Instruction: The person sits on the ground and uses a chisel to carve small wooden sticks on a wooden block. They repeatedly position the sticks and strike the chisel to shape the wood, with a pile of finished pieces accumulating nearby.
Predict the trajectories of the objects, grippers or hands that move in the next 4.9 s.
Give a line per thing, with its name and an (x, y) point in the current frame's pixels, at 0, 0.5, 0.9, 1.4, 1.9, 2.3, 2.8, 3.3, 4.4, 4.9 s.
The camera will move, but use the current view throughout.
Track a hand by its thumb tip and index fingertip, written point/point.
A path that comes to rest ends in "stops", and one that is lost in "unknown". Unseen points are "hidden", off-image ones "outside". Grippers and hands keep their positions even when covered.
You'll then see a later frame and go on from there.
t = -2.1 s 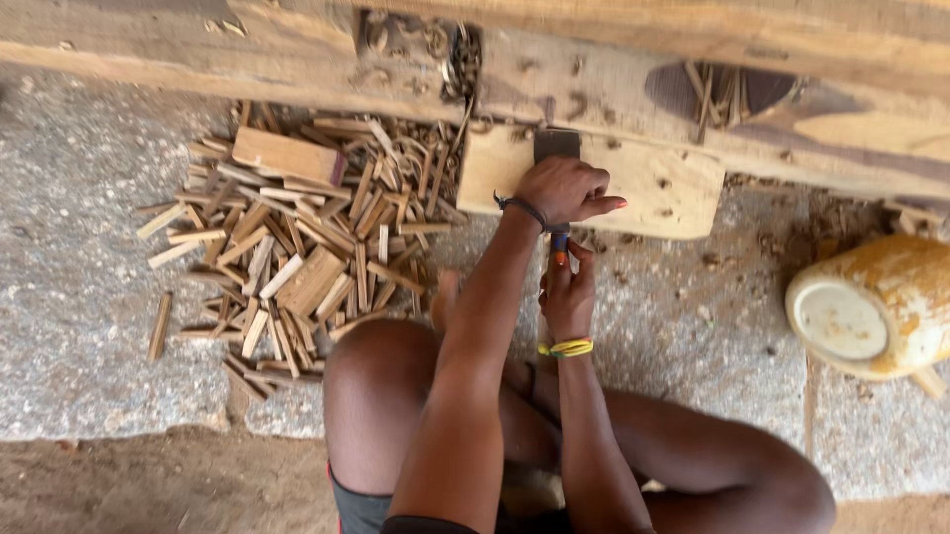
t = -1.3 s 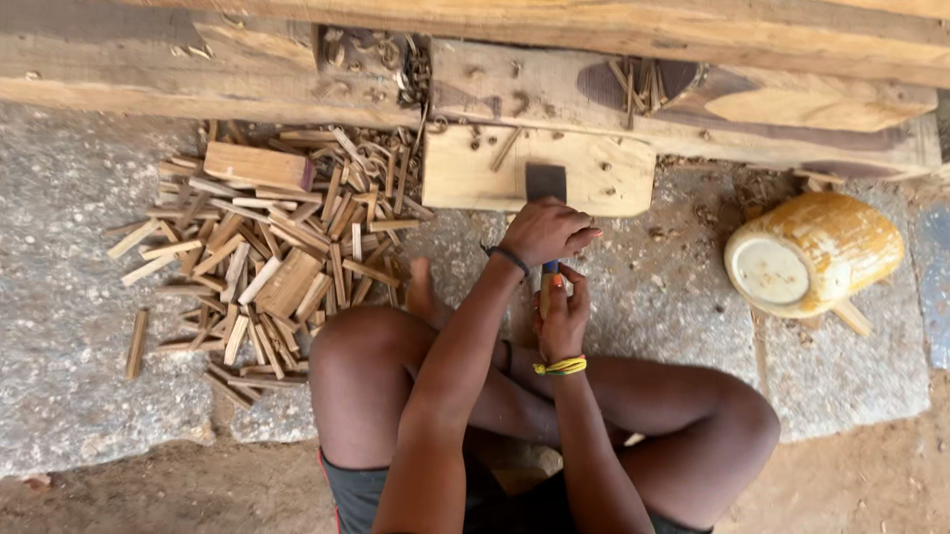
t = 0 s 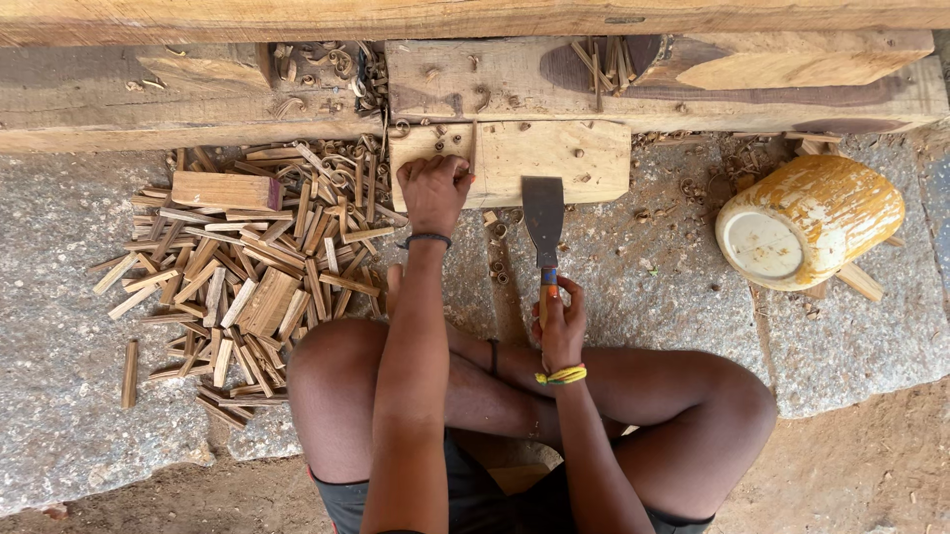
wide-bladed chisel: (546, 258) (542, 256) (523, 252) (523, 254) (523, 256) (519, 247) (514, 214) (508, 203) (551, 252) (539, 251)
left hand: (473, 178)/(463, 168) (548, 194)/(528, 150) (576, 234)/(555, 231) (571, 224)/(554, 223) (569, 226)/(550, 229) (561, 208)/(544, 212) (560, 175)/(541, 179) (558, 165)/(538, 168) (477, 182)/(462, 163) (504, 175)/(466, 127)
right hand: (554, 293)/(553, 279) (554, 293)/(552, 279) (539, 286)/(536, 275) (539, 290)/(535, 277) (538, 291)/(536, 277) (530, 281)/(529, 271) (525, 251)/(523, 242) (515, 233)/(515, 225) (554, 284)/(557, 276) (550, 288)/(549, 275)

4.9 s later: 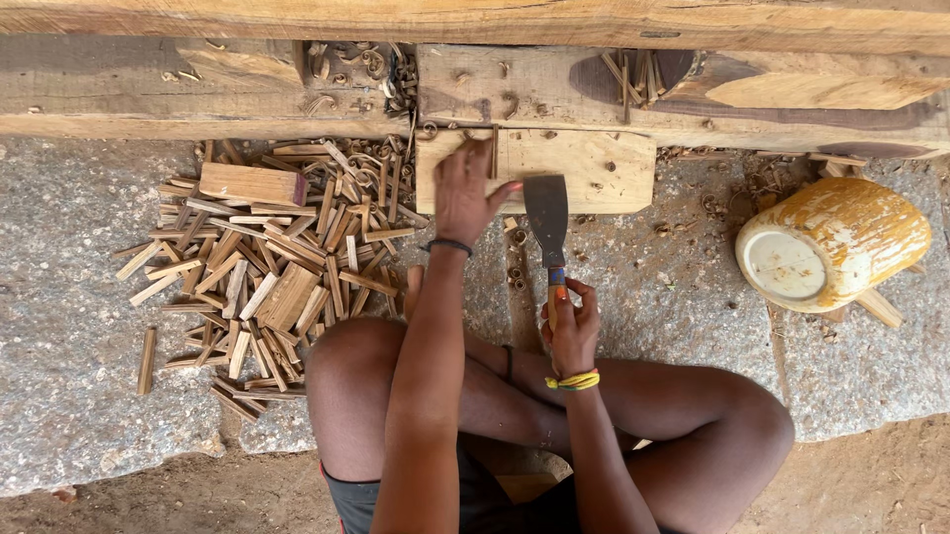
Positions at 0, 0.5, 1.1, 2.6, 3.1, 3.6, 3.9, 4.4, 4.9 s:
wide-bladed chisel: (554, 258) (534, 258) (527, 262) (521, 184) (545, 223) (524, 244) (524, 229) (524, 202) (546, 212)
left hand: (521, 182)/(487, 134) (585, 240)/(561, 236) (572, 230)/(560, 227) (575, 162)/(553, 157) (599, 219)/(577, 218) (574, 214)/(552, 217) (578, 202)/(552, 205) (578, 173)/(551, 178) (547, 190)/(537, 169)
right hand: (563, 295)/(562, 282) (549, 291)/(544, 282) (539, 296)/(537, 288) (525, 215)/(524, 211) (552, 257)/(552, 249) (535, 275)/(533, 272) (532, 262)/(530, 259) (528, 230)/(527, 231) (550, 247)/(545, 243)

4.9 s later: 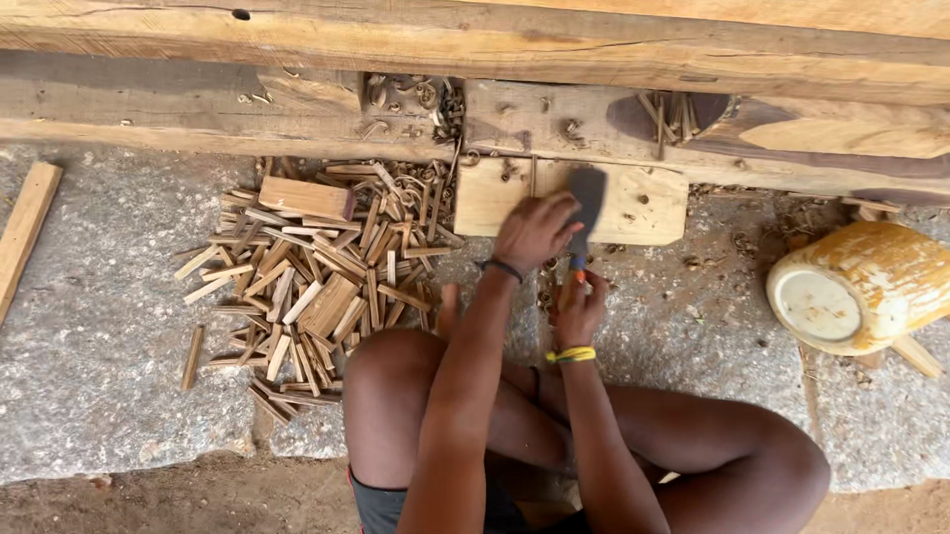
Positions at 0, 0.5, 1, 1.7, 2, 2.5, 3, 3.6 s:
wide-bladed chisel: (579, 245) (590, 286) (594, 283) (557, 272) (558, 275) (556, 260) (555, 240) (607, 269)
left hand: (580, 224)/(572, 204) (532, 220)/(522, 190) (536, 206)/(513, 177) (605, 246)/(587, 245) (599, 240)/(583, 239) (598, 227)/(582, 228) (596, 209)/(581, 205) (564, 216)/(538, 184)
right hand: (581, 278)/(577, 274) (592, 314)/(590, 313) (596, 315)/(593, 314) (569, 305)/(566, 305) (564, 305)/(564, 306) (560, 288)/(561, 290) (554, 261)/(554, 267) (600, 304)/(604, 300)

